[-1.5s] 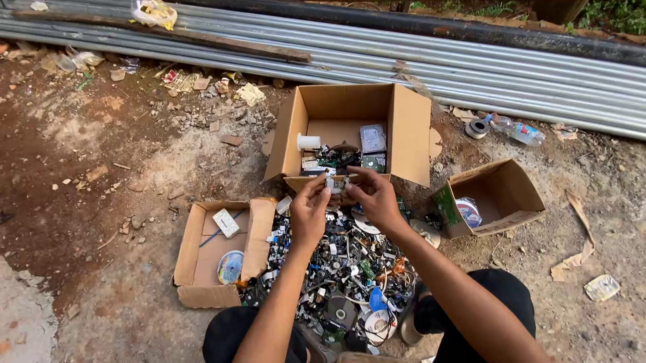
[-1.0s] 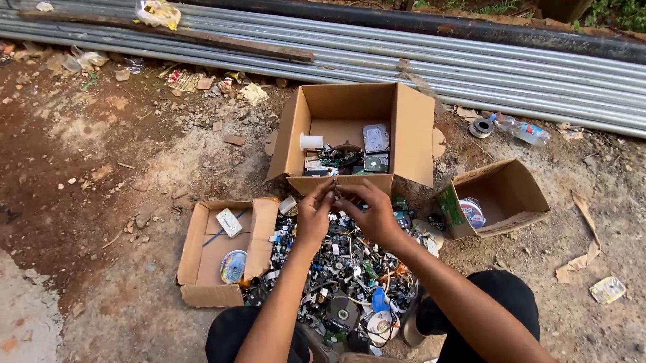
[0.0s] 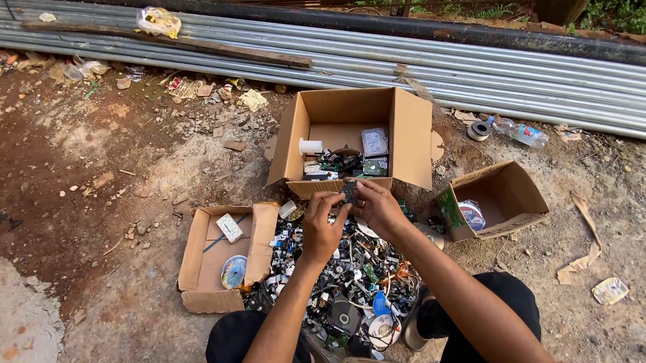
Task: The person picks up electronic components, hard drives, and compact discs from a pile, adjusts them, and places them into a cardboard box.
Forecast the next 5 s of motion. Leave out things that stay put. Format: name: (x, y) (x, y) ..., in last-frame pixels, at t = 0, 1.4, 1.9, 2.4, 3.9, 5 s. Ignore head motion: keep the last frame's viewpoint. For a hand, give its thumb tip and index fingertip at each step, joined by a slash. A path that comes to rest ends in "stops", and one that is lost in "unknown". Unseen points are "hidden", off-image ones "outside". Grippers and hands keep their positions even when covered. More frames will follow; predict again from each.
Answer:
small gray metal electronic component: (350, 192) (349, 175) hidden hidden hidden hidden
left hand: (348, 204)/(344, 196) (263, 194)/(261, 189) (261, 194)/(255, 191) (236, 203)/(232, 194) (220, 212)/(219, 203) (327, 217)/(323, 204)
right hand: (358, 183)/(348, 179) (348, 179)/(350, 177) (346, 176)/(347, 165) (375, 317)/(379, 311) (324, 249)/(326, 249) (357, 200)/(352, 219)

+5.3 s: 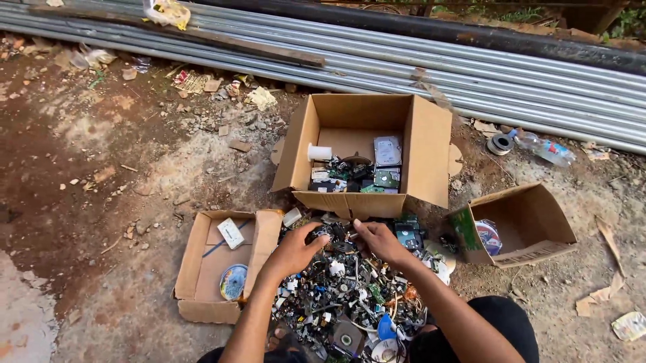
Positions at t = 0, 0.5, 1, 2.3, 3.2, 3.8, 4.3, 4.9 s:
black electronic component with orange ribbon cable: (337, 233) (338, 227) (339, 216) (334, 211) (323, 220) (326, 215) stops
left hand: (324, 232)/(317, 224) (331, 226)/(334, 225) (336, 226)/(331, 209) (311, 214)/(314, 204) (310, 206)/(315, 198) (306, 208)/(310, 196) (309, 209)/(311, 201) (310, 211)/(314, 199)
right hand: (357, 221)/(356, 244) (357, 226)/(352, 222) (364, 215)/(357, 213) (358, 217)/(355, 207) (341, 244)/(332, 243) (345, 232)/(346, 221) (347, 230)/(348, 219) (351, 229)/(352, 216)

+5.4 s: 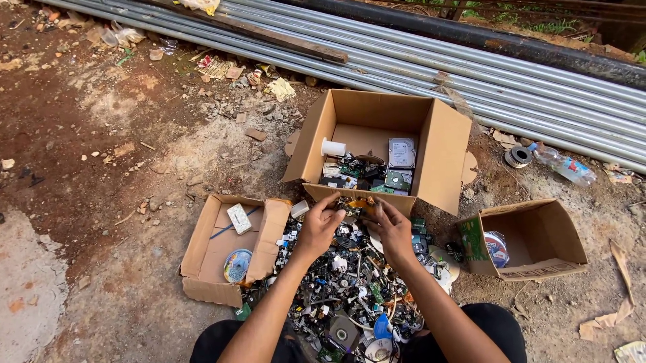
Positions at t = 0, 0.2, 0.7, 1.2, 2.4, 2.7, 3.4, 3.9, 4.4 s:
black electronic component with orange ribbon cable: (354, 206) (356, 205) (358, 206) (357, 205) (367, 212) (370, 168) hidden hidden hidden
left hand: (342, 213)/(338, 195) (343, 212)/(339, 195) (339, 211)/(338, 196) (335, 209)/(334, 193) (350, 253)/(337, 236) (342, 263)/(333, 245) (346, 305)/(346, 291) (352, 330)/(357, 316) (340, 308)/(345, 300)
right hand: (378, 210)/(375, 199) (383, 204)/(376, 196) (375, 211)/(373, 207) (376, 210)/(375, 198) (372, 207)/(379, 205) (364, 167)/(375, 167) (345, 228)/(343, 224) (347, 273)/(346, 271) (332, 262)/(343, 254)

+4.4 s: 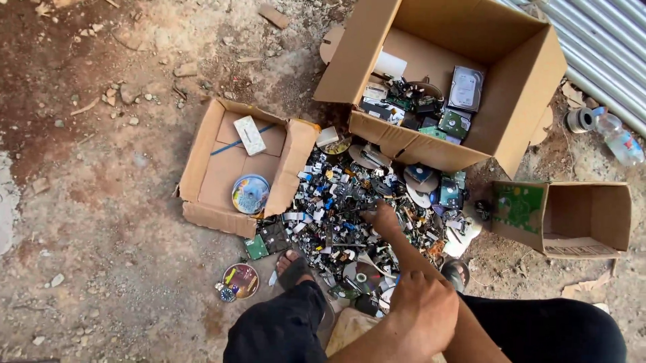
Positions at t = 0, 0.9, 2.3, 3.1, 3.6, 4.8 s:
small green circuit board with white ribbon cable: hidden (494, 191) (477, 178) (489, 183) (482, 181) (481, 185)
left hand: (442, 313)/(437, 296) (502, 210)/(476, 179) (482, 205)/(475, 163) (469, 173)/(463, 171) (470, 177)/(464, 172) (482, 199)/(468, 177)
right hand: (364, 212)/(376, 204) (497, 200)/(501, 167) (464, 192)/(487, 169) (495, 194)/(503, 183) (500, 191)/(516, 167) (499, 179)/(479, 171)

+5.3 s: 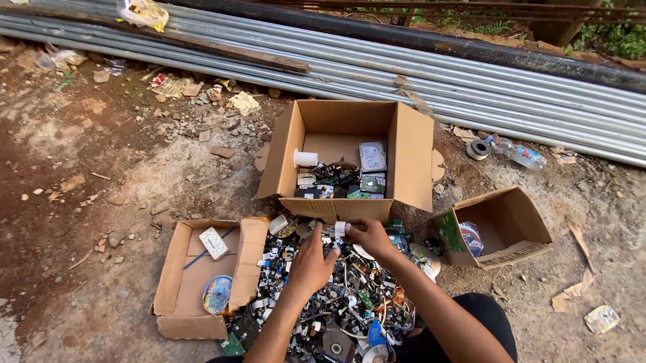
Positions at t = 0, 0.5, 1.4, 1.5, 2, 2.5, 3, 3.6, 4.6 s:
small green circuit board with white ribbon cable: (341, 230) (353, 183) hidden hidden hidden hidden hidden hidden hidden
small electronic component with silver bracket: hidden hidden hidden hidden hidden hidden hidden (341, 224) (324, 203)
left hand: (335, 246)/(319, 223) (335, 274)/(327, 256) (250, 250)/(251, 236) (253, 251)/(253, 239) (263, 253)/(260, 241) (267, 252)/(265, 239) (271, 252)/(267, 239) (297, 253)/(293, 239) (315, 209)/(312, 198)
right hand: (346, 227)/(346, 220) (354, 183)/(356, 184) (351, 300)/(349, 294) (353, 296)/(350, 292) (366, 270)/(364, 262) (361, 274)/(360, 264) (352, 275)/(361, 269) (337, 231)/(338, 233) (339, 217)/(335, 198)

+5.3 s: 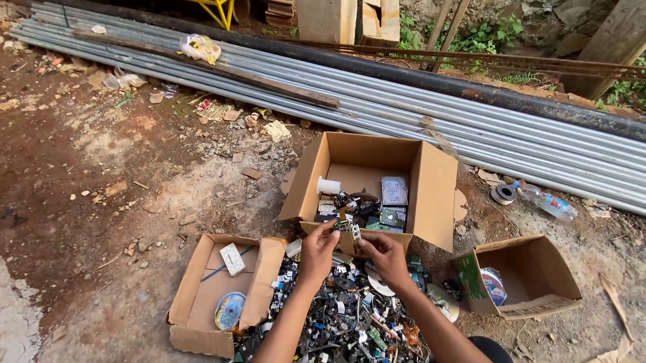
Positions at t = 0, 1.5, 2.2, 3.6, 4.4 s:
small electronic component with silver bracket: (349, 230) (344, 240) (365, 241) hidden hidden
left hand: (337, 233)/(336, 220) (341, 244)/(339, 224) (332, 239)/(332, 245) (279, 249)/(278, 240) (303, 257)/(302, 254)
right hand: (360, 242)/(358, 234) (352, 251)/(353, 249) (375, 242)/(377, 243) (381, 281)/(382, 266) (385, 261)/(391, 262)

